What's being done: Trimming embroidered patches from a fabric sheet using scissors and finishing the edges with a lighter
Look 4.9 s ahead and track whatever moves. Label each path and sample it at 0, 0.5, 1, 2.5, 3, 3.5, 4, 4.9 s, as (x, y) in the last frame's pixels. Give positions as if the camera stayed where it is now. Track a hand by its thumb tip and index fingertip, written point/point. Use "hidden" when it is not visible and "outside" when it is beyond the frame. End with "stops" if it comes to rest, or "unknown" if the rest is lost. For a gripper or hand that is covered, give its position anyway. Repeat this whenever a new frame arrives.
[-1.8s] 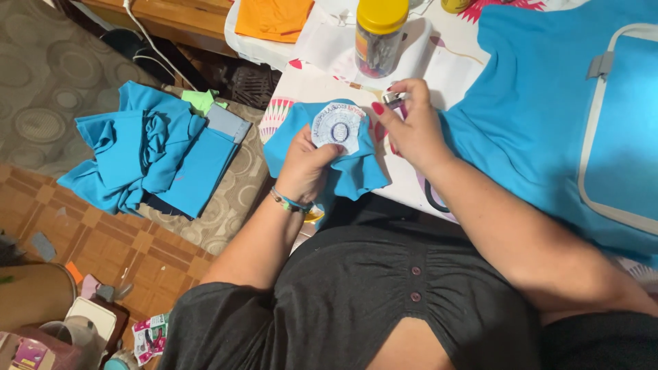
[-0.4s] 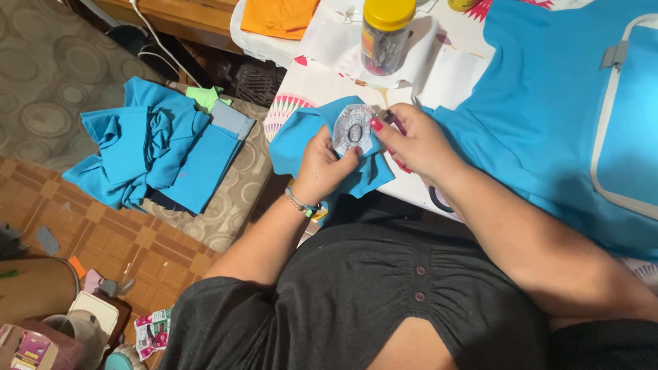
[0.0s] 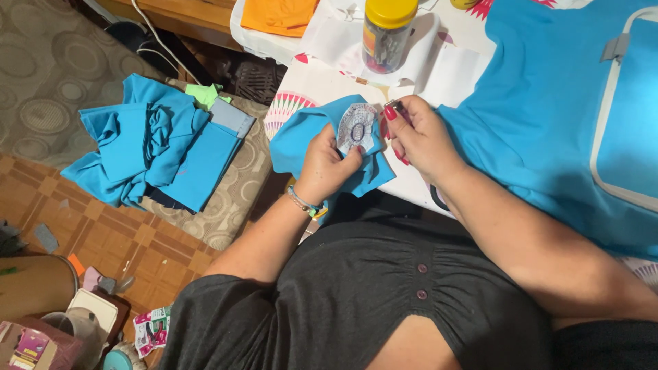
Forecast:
blue fabric piece with round embroidered logo: (331, 142) (329, 147) (325, 176) (357, 195) (357, 203) (225, 210) (288, 213) (254, 216)
purple lighter: (399, 121) (391, 100) (386, 107) stops
scissors with black and teal handles: (438, 195) (438, 195) (438, 195) (438, 195) (438, 195) (426, 154) (433, 164) (353, 214)
left hand: (358, 146)/(352, 135) (346, 142)/(335, 123) (350, 207)/(309, 134) (292, 152)/(307, 145) (347, 197)/(355, 194) (190, 187)/(207, 182) (269, 203)/(291, 191) (225, 208)/(245, 194)
right hand: (389, 105)/(386, 115) (396, 161)/(379, 122) (376, 176)/(357, 162) (409, 163)/(410, 155) (365, 137)/(371, 131) (439, 174)/(440, 154) (462, 200)/(461, 154) (395, 227)/(375, 203)

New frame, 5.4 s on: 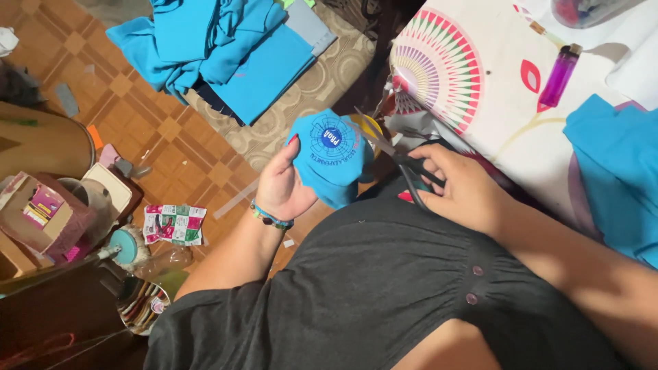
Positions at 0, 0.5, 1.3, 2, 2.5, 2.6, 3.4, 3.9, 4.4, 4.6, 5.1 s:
blue fabric piece with round embroidered logo: (331, 154) (332, 151) (329, 148) (334, 149) (339, 146) (342, 146) (341, 150) (330, 151) (336, 161) (341, 161) (358, 164)
scissors with black and teal handles: (401, 158) (384, 146) (381, 150) (385, 150) (379, 147) (377, 145) (375, 148) (405, 108) (515, 100) stops
left hand: (297, 133)/(330, 128) (299, 133)/(332, 129) (300, 132)/(331, 128) (309, 135)/(338, 129) (317, 136)/(345, 129) (321, 138)/(350, 133) (322, 141)/(348, 135) (305, 145)/(331, 133) (308, 148)/(335, 141) (314, 149)/(342, 141) (345, 158)/(366, 151)
right hand: (414, 196)/(413, 156) (397, 183)/(398, 147) (392, 189)/(396, 150) (400, 189)/(399, 148) (396, 185)/(391, 146) (392, 183)/(389, 144) (387, 176)/(387, 150) (427, 159)/(428, 120) (524, 142)/(536, 111) (539, 136)/(550, 102) (578, 108)/(599, 72)

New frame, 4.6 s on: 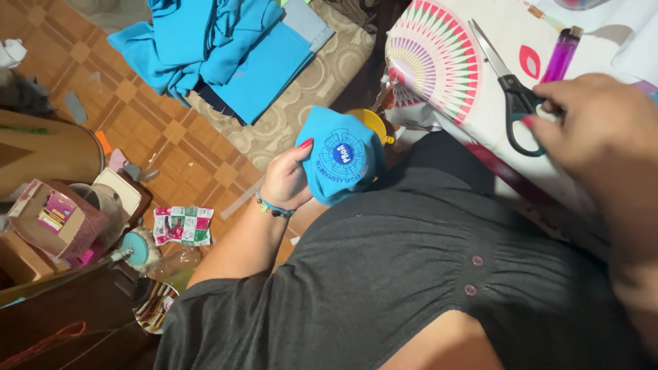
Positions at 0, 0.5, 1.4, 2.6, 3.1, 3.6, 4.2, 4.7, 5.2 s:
blue fabric piece with round embroidered logo: (338, 154) (354, 155) (368, 153) (387, 167) (389, 166) (378, 157) (373, 150) stops
purple lighter: (561, 57) (561, 57) (570, 47) (461, 145) (458, 132) (437, 163) (426, 161) (424, 163) (431, 169)
left hand: (311, 143)/(339, 134) (341, 150)/(362, 142) (348, 139)/(366, 133) (370, 147)/(393, 146) (387, 154)/(399, 150) (368, 140)/(388, 136) (355, 135)/(382, 133) (348, 133)/(377, 130) (368, 152)/(385, 139)
right hand: (536, 120)/(545, 85) (576, 90)/(595, 53) (565, 61)/(578, 29) (429, 158)/(426, 151) (428, 145)/(432, 138) (419, 173)/(416, 158) (421, 169)/(409, 159) (427, 159)/(407, 153) (421, 142)/(419, 173)

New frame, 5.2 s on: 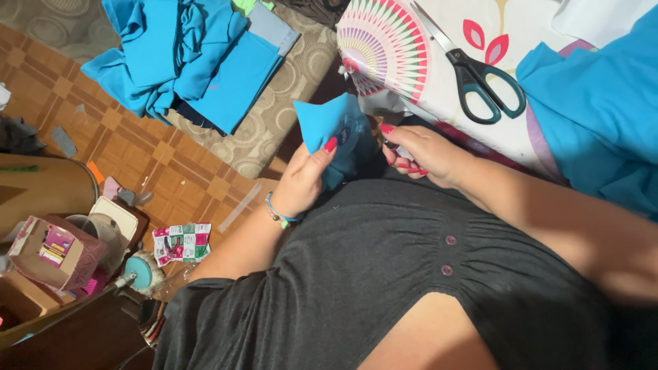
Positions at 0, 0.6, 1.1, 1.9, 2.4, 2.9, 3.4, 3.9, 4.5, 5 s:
blue fabric piece with round embroidered logo: (335, 137) (341, 134) (344, 134) (344, 134) (345, 133) (346, 134) (347, 134) (348, 140) (354, 151) (359, 148)
purple lighter: (399, 152) (390, 153) (390, 153) (381, 159) (384, 150) (377, 151) (377, 150) (381, 151) (403, 130) (414, 129)
left hand: (331, 143)/(346, 128) (339, 140)/(355, 136) (338, 138)/(355, 129) (341, 146)/(354, 133) (346, 154)/(355, 150) (346, 152)/(356, 145) (342, 156)/(352, 148) (349, 152)/(360, 141) (348, 144)/(358, 136) (360, 128)/(364, 127)
right hand: (384, 127)/(388, 158) (378, 135)/(373, 162) (380, 136)/(376, 163) (368, 141)/(367, 171) (376, 127)/(369, 161) (371, 132)/(368, 165) (371, 130)/(366, 165) (379, 132)/(372, 164) (384, 135)/(385, 128) (388, 136)/(393, 135)

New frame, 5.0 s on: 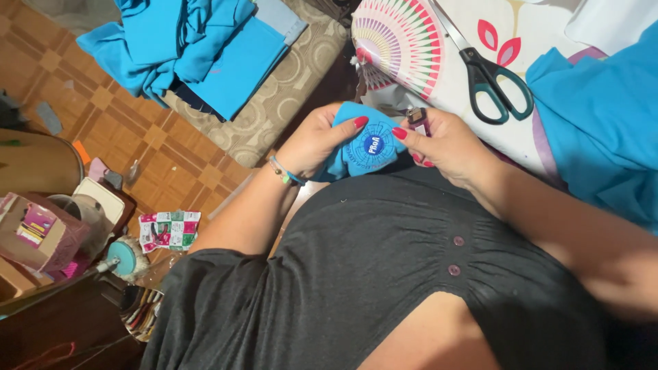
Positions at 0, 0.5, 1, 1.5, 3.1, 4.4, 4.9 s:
blue fabric piece with round embroidered logo: (365, 142) (365, 141) (360, 137) (388, 151) (486, 258) hidden outside
purple lighter: (419, 126) (421, 124) (536, 65) (569, 47) stops
left hand: (368, 121)/(372, 120) (378, 113)/(379, 114) (370, 113)/(375, 117) (421, 133)/(423, 133) (390, 206)/(398, 206) unknown
right hand: (394, 132)/(399, 131) (397, 128)/(401, 130) (522, 79)/(541, 42) (410, 145)/(404, 100) (574, 347)/(571, 332) unknown

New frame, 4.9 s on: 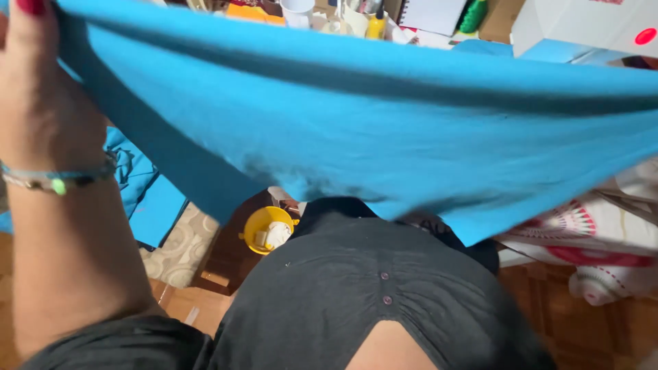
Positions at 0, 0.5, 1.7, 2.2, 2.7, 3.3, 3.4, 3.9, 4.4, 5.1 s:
blue fabric piece with round embroidered logo: (360, 118) (355, 126) (412, 92) (369, 100) (354, 117) (348, 152) (344, 154) (347, 156) (347, 156) (339, 161)
left hand: (34, 5)/outside (246, 28)/(223, 59) (311, 58)/(283, 45) (292, 66)/(270, 61) (286, 65)/(276, 61) (293, 146)/(282, 148) (293, 129)/(283, 118) (300, 119)/(285, 105) (303, 127)/(295, 96) (293, 152)/(301, 108)

